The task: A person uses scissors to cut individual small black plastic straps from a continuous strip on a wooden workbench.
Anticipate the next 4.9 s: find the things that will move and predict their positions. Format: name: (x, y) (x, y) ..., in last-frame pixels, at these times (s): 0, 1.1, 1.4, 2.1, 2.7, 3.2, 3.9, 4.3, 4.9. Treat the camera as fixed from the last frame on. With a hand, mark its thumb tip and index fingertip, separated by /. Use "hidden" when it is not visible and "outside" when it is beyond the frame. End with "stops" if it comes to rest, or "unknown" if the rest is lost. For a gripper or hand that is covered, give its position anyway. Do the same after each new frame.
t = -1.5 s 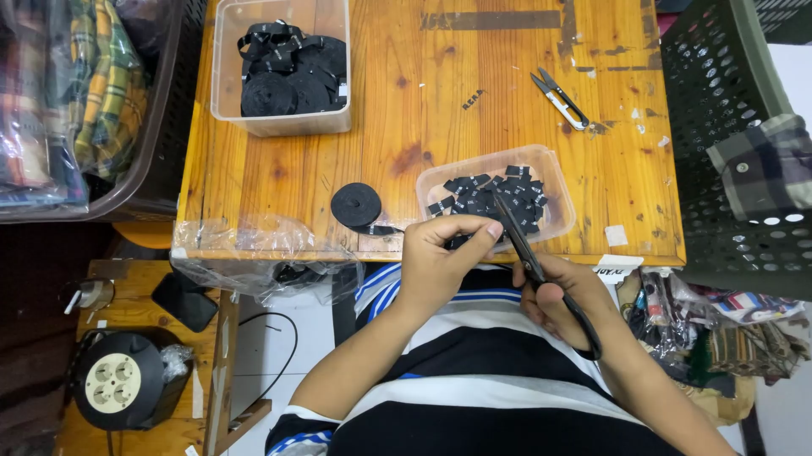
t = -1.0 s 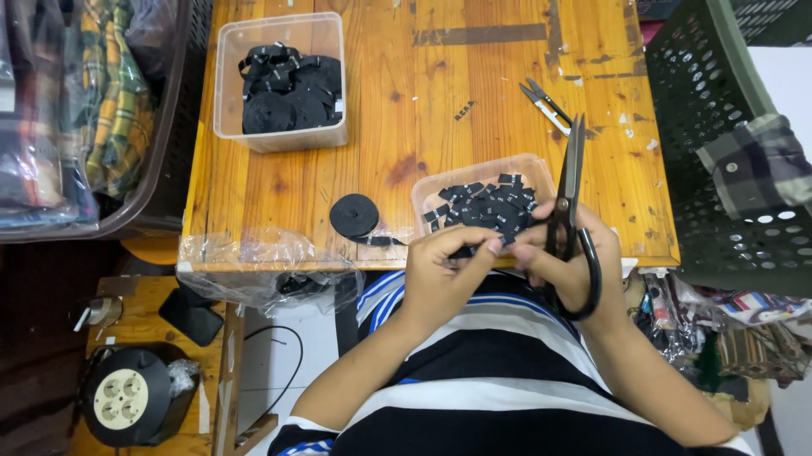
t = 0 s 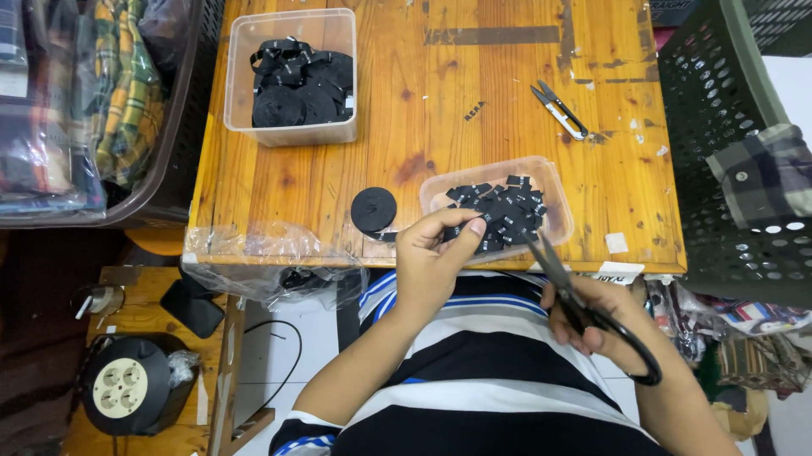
large black scissors: (575, 307) (532, 279) (532, 280) (532, 279) (530, 275) (528, 274) (529, 273) (527, 272) (535, 268)
left hand: (477, 226)/(481, 220) (498, 231)/(495, 224) (500, 232)/(499, 224) (501, 234)/(500, 228) (500, 231)/(500, 225) (499, 231)/(498, 225) (495, 228)/(495, 224) stops
right hand: (587, 333)/(545, 309) (563, 325)/(503, 283) (570, 325)/(501, 280) (556, 301)/(501, 287) (550, 287)/(502, 284) (542, 283)/(505, 288) (538, 286)/(506, 290) (531, 288)/(506, 291) (542, 278)/(508, 282)

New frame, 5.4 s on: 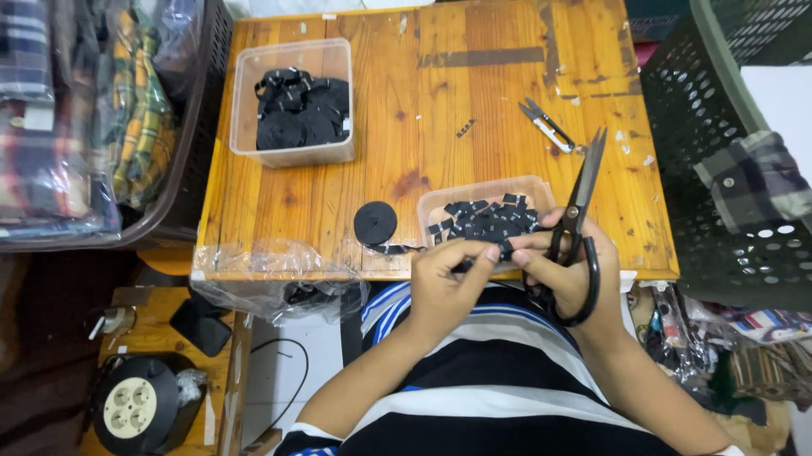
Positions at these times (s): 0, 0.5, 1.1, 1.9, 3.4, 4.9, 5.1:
large black scissors: (571, 228) (592, 210) (552, 316) (514, 289) (515, 284) (606, 240) (585, 257)
left hand: (501, 248)/(504, 253) (495, 252)/(498, 257) (461, 242)/(466, 237) (471, 246)/(476, 248) (482, 241)/(482, 235) (511, 267)/(512, 261) (500, 259)/(500, 256)
right hand: (514, 254)/(542, 225) (535, 232)/(564, 202) (550, 341)/(521, 314) (530, 309)/(491, 294) (517, 303)/(497, 301) (547, 253)/(577, 230) (567, 279)/(566, 250)

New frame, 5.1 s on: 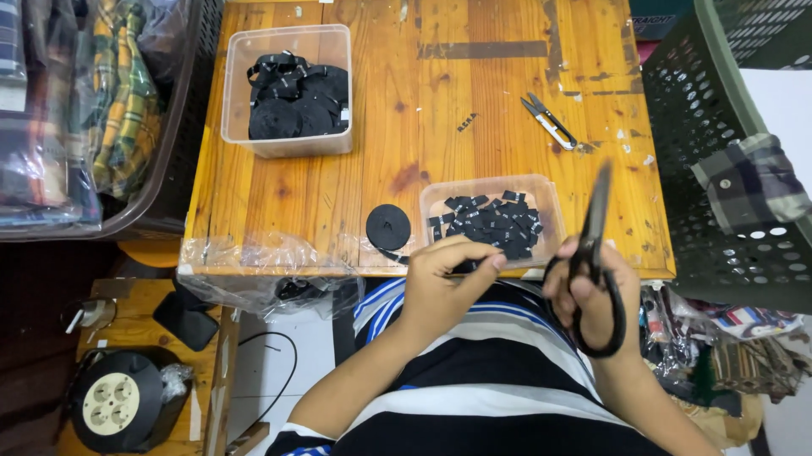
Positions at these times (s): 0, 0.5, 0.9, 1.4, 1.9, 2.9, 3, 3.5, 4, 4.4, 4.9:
large black scissors: (589, 257) (546, 306) (536, 295) (533, 294) (530, 292) (529, 290) (529, 290) (528, 291) (558, 278) (576, 250) (593, 257)
left hand: (505, 259)/(505, 255) (491, 252)/(499, 252) (500, 255)/(504, 252) (496, 257)/(499, 252) (496, 257)/(498, 255) (494, 254)/(498, 251) (494, 253)/(499, 252) (494, 254)/(500, 252) (493, 252)/(501, 256) (514, 272)/(516, 272) (508, 268)/(506, 263)
right hand: (571, 280)/(569, 250) (542, 341)/(520, 307) (532, 314)/(503, 295) (532, 305)/(507, 300) (530, 305)/(508, 302) (525, 310)/(511, 310) (525, 309)/(510, 309) (521, 312)/(509, 310) (569, 297)/(530, 276) (518, 275)/(546, 243) (584, 254)/(577, 232)

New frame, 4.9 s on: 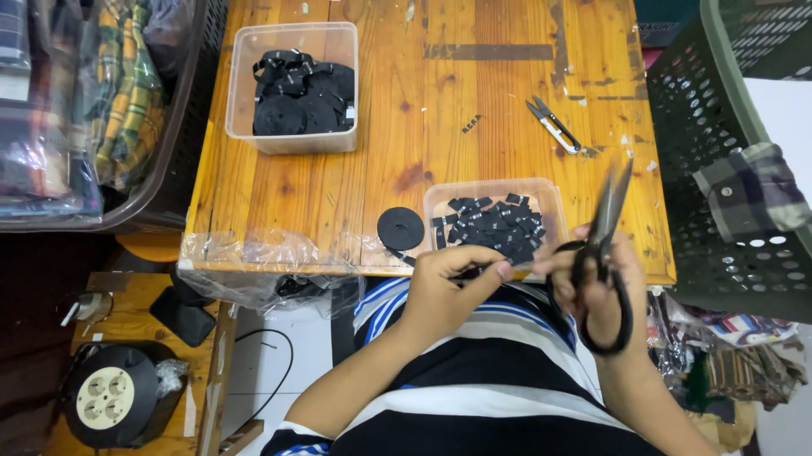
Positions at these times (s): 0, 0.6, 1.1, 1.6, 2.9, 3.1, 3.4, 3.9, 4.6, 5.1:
large black scissors: (595, 258) (550, 304) (542, 299) (537, 296) stops
right hand: (586, 256)/(579, 234) (580, 333)/(519, 303) (557, 334)/(507, 292) (548, 319)/(509, 299) (543, 316)/(518, 308) (539, 316)/(517, 306) (539, 316)/(516, 308) (541, 317)/(516, 311) (546, 328)/(515, 311) (535, 325)/(514, 309)

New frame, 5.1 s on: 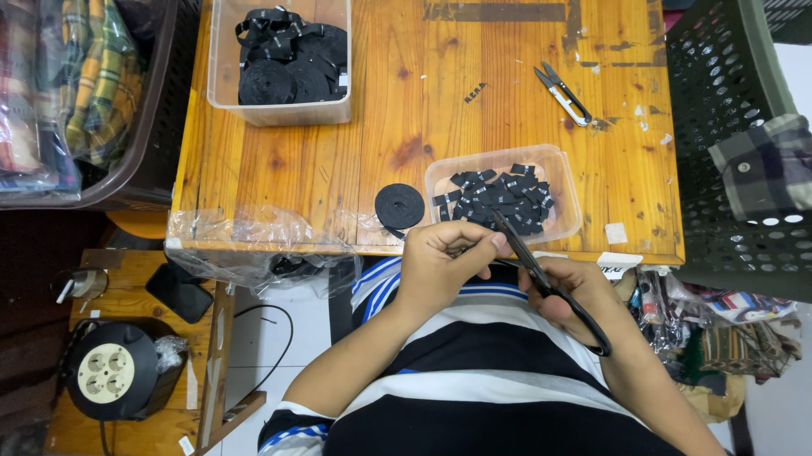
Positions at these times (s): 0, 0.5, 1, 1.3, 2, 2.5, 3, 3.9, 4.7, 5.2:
large black scissors: (538, 276) (538, 276) (572, 255) (587, 225) (605, 222) (575, 316) (621, 283) (559, 309) (540, 295) (538, 290)
roll of black strap: (398, 206) (400, 206) (401, 207) (407, 212) (405, 224) (396, 225) (396, 228) (405, 221) stops
left hand: (505, 241)/(508, 238) (504, 239)/(505, 239) (493, 227)/(501, 224) (520, 244)/(524, 244) (508, 252)/(508, 255) (467, 245)/(470, 233) (470, 249)/(480, 251) (471, 241)/(473, 239) (477, 243)/(481, 242) (478, 238)/(479, 238)
right hand: (539, 309)/(516, 290) (535, 305)/(517, 293) (589, 272)/(546, 254) (528, 256)/(555, 219) (568, 231)/(581, 203) (545, 337)/(551, 254) (570, 314)/(618, 242) (592, 354)/(548, 290) (556, 321)/(532, 290) (553, 317)/(534, 286)

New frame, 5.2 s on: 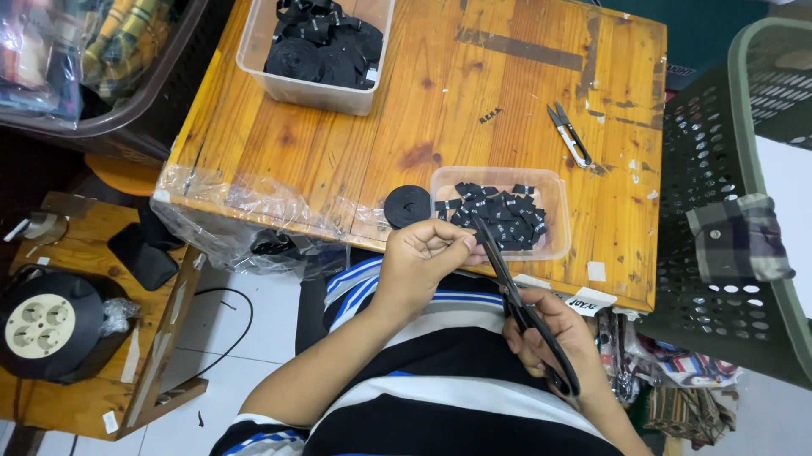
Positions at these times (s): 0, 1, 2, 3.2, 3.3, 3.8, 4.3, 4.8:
large black scissors: (518, 305) (517, 304) (516, 301) (549, 260) (554, 257) (591, 249) (562, 316) (539, 315)
left hand: (472, 242)/(474, 242) (475, 244)/(475, 242) (473, 239)/(474, 238) (512, 283)/(515, 289) (513, 287)/(516, 288) (508, 287)/(511, 285) (476, 243)/(484, 234) (485, 252)/(489, 251)
right hand: (528, 333)/(514, 303) (526, 331)/(509, 301) (527, 331)/(509, 304) (512, 296)/(537, 246) (518, 290)/(543, 244) (544, 281)/(575, 241) (609, 373)/(542, 302) (556, 350)/(516, 300)

